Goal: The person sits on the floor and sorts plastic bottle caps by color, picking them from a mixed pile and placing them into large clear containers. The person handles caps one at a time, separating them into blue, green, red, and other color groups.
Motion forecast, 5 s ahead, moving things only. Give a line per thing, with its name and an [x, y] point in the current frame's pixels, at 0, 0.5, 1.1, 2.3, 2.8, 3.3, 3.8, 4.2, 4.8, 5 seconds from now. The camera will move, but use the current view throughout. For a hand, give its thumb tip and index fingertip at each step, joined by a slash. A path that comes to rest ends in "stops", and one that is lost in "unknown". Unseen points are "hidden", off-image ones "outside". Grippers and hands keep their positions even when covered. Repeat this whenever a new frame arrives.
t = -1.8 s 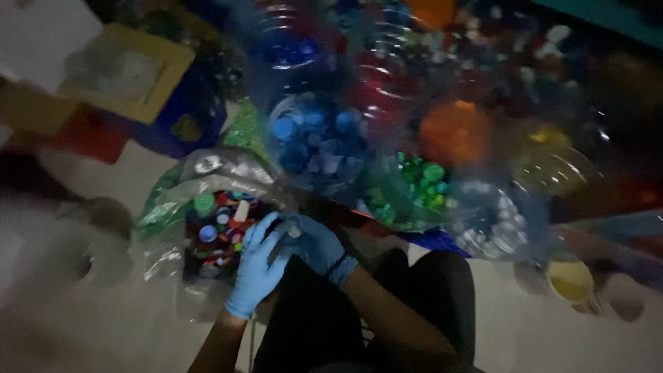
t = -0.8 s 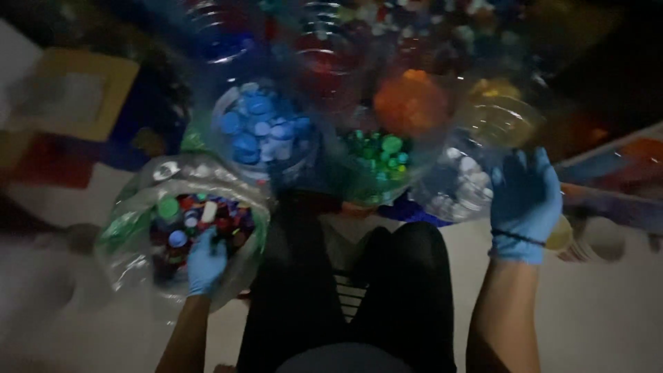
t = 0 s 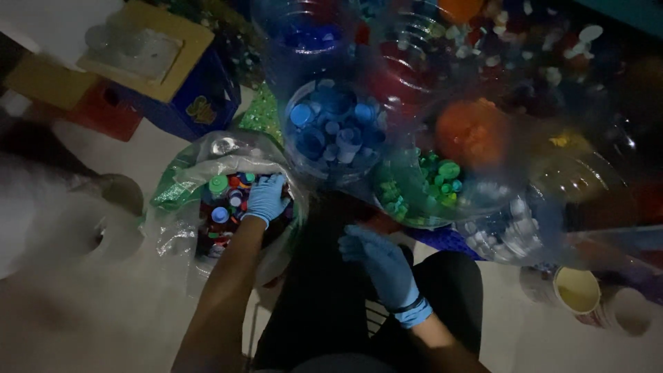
white plastic piece: hidden hidden hidden [266, 233] [450, 225] hidden hidden hidden hidden hidden
left hand: [286, 198]/[281, 184] [289, 194]/[283, 196] [273, 196]/[279, 181] [253, 205]/[269, 203] [267, 192]/[273, 183] [259, 237]/[248, 209] [265, 229]/[256, 215] [268, 225]/[265, 212] [255, 245]/[231, 229] [260, 241]/[236, 216]
right hand: [369, 244]/[353, 229] [372, 246]/[356, 234] [371, 247]/[353, 236] [280, 250]/[286, 218] [446, 231]/[445, 231] [577, 211]/[587, 223] [494, 233]/[491, 226] [410, 251]/[405, 242] [382, 249]/[378, 239] [369, 262]/[357, 249]

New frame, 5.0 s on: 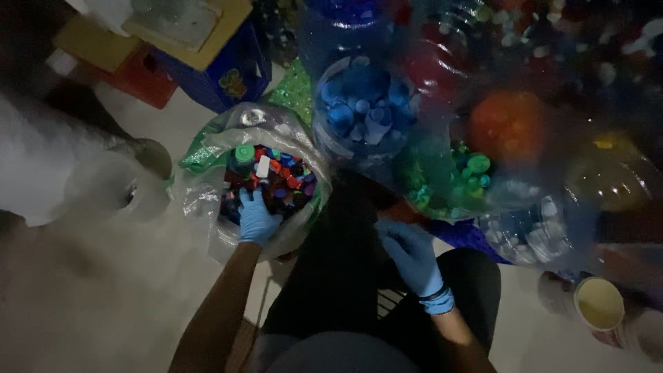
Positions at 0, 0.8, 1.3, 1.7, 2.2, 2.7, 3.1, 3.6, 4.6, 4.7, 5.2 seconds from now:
red bottle cap: hidden hidden hidden hidden hidden hidden hidden hidden [337, 186] [374, 177] [487, 55]
left hand: [279, 216]/[258, 190] [255, 180]/[255, 179] [266, 194]/[265, 184] [259, 196]/[259, 191] [264, 193]/[258, 182] [260, 190]/[258, 191] [270, 195]/[268, 191] [282, 194]/[283, 188] [262, 197]/[257, 187] [256, 205]/[252, 195] [254, 214]/[251, 203]
right hand: [386, 245]/[375, 232] [302, 184]/[296, 173] [278, 194]/[274, 180] [280, 191]/[276, 178] [276, 206]/[270, 188] [283, 199]/[285, 199] [290, 193]/[285, 186] [291, 195]/[285, 184] [340, 183]/[339, 175] [381, 174]/[372, 167] [492, 51]/[488, 59]

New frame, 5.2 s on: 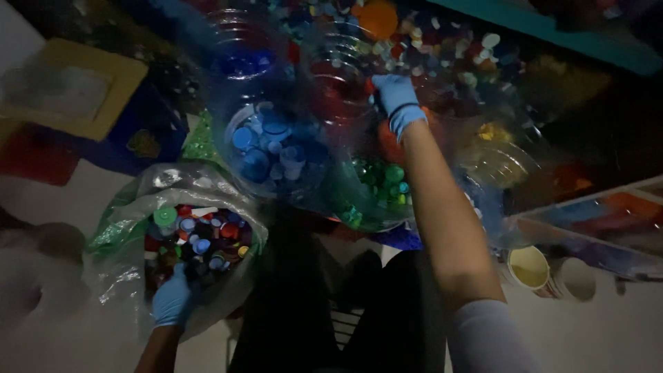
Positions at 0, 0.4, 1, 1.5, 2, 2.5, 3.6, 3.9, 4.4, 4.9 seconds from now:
red-orange bottle cap: hidden hidden hidden hidden hidden [203, 275] [467, 89] hidden hidden hidden
left hand: [190, 279]/[185, 268] [186, 277]/[186, 269] [190, 269]/[184, 262] [186, 264]/[186, 256] [182, 262]/[182, 259] [190, 256]/[193, 252] [197, 259]/[200, 246] [203, 259]/[198, 248] [210, 269]/[196, 249] [186, 299]/[174, 301]
right hand: [373, 82]/[372, 89] [373, 50]/[372, 60] [217, 232]/[215, 214] [196, 252]/[193, 240] [211, 246]/[193, 229] [201, 279]/[195, 273] [456, 95]/[489, 66] [406, 134]/[412, 118] [247, 243]/[241, 233] [221, 277]/[203, 260]

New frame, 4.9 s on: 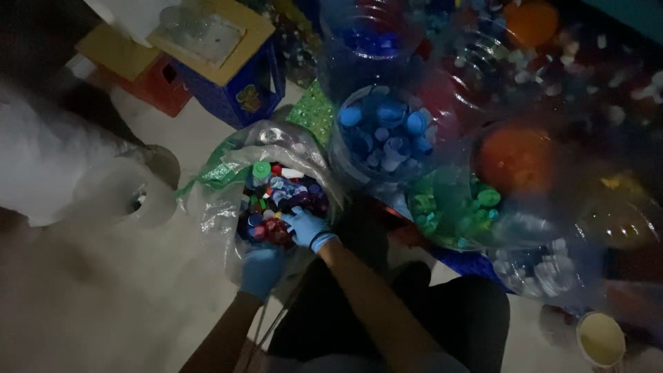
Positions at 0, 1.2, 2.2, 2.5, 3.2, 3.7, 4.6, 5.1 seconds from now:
orange bottle cap: hidden [279, 217] [279, 217] [279, 217] [279, 217] [288, 216] [411, 199] hidden
pale blue bottle cap: hidden hidden hidden hidden [336, 210] [399, 146] hidden hidden
left hand: [260, 244]/[251, 243] [273, 200]/[273, 198] [259, 216]/[261, 211] [250, 224]/[250, 217] [278, 226]/[274, 217] [293, 223]/[286, 207] [377, 224]/[379, 194] [286, 224]/[288, 210]
right hand: [292, 236]/[281, 215] [292, 219]/[289, 204] [286, 238]/[278, 228] [287, 239]/[288, 235] [331, 217]/[334, 198] [393, 154]/[410, 135] [402, 206]/[410, 185] [617, 104]/[654, 92]

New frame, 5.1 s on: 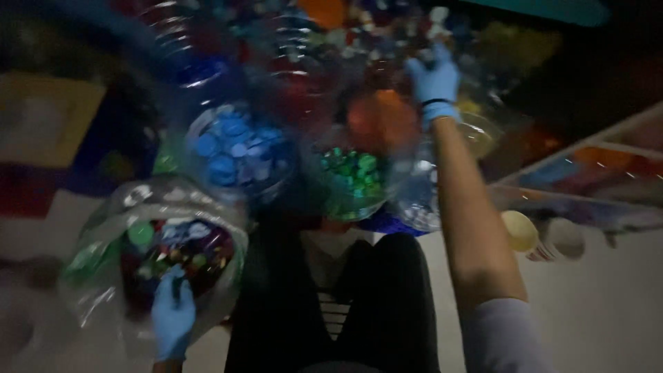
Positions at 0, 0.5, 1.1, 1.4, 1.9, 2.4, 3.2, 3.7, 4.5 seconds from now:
left hand: [185, 285]/[183, 270] [206, 286]/[190, 283] [195, 277]/[191, 271] [184, 274]/[182, 274] [175, 278]/[177, 273] [180, 279]/[180, 278] [188, 274]/[187, 277] [192, 281]/[188, 278] [187, 274]/[176, 273]
right hand: [409, 59]/[429, 41] [305, 125]/[296, 100] [201, 274]/[197, 272] [204, 291]/[206, 287] [212, 296]/[210, 291] [193, 279]/[183, 265] [187, 282]/[187, 266] [198, 277]/[193, 268] [195, 275]/[185, 260]

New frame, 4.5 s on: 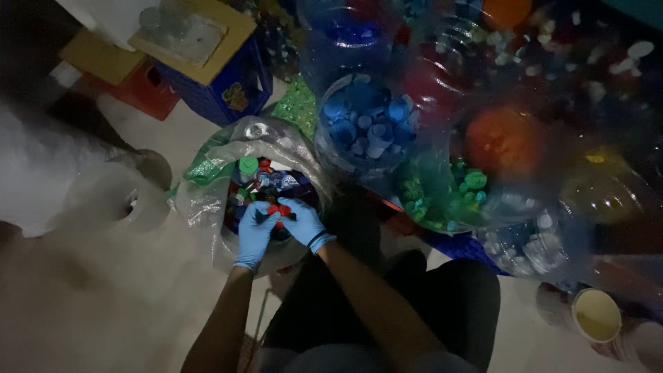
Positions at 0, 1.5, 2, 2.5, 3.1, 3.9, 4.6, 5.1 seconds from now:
pair of red caps: [279, 210] [486, 54] hidden hidden hidden hidden hidden hidden
left hand: [279, 212]/[271, 207] [278, 217]/[275, 206] [279, 234]/[282, 221] [285, 231]/[278, 221] [255, 236]/[246, 226] [262, 226]/[255, 204] [264, 229]/[260, 205] [286, 206]/[273, 192]
right hand: [281, 215]/[278, 198] [485, 58]/[503, 43] [468, 42]/[460, 22] [290, 201]/[287, 193] [288, 238]/[284, 235] [285, 231]/[280, 229] [285, 224]/[278, 221] [276, 223]/[278, 197]

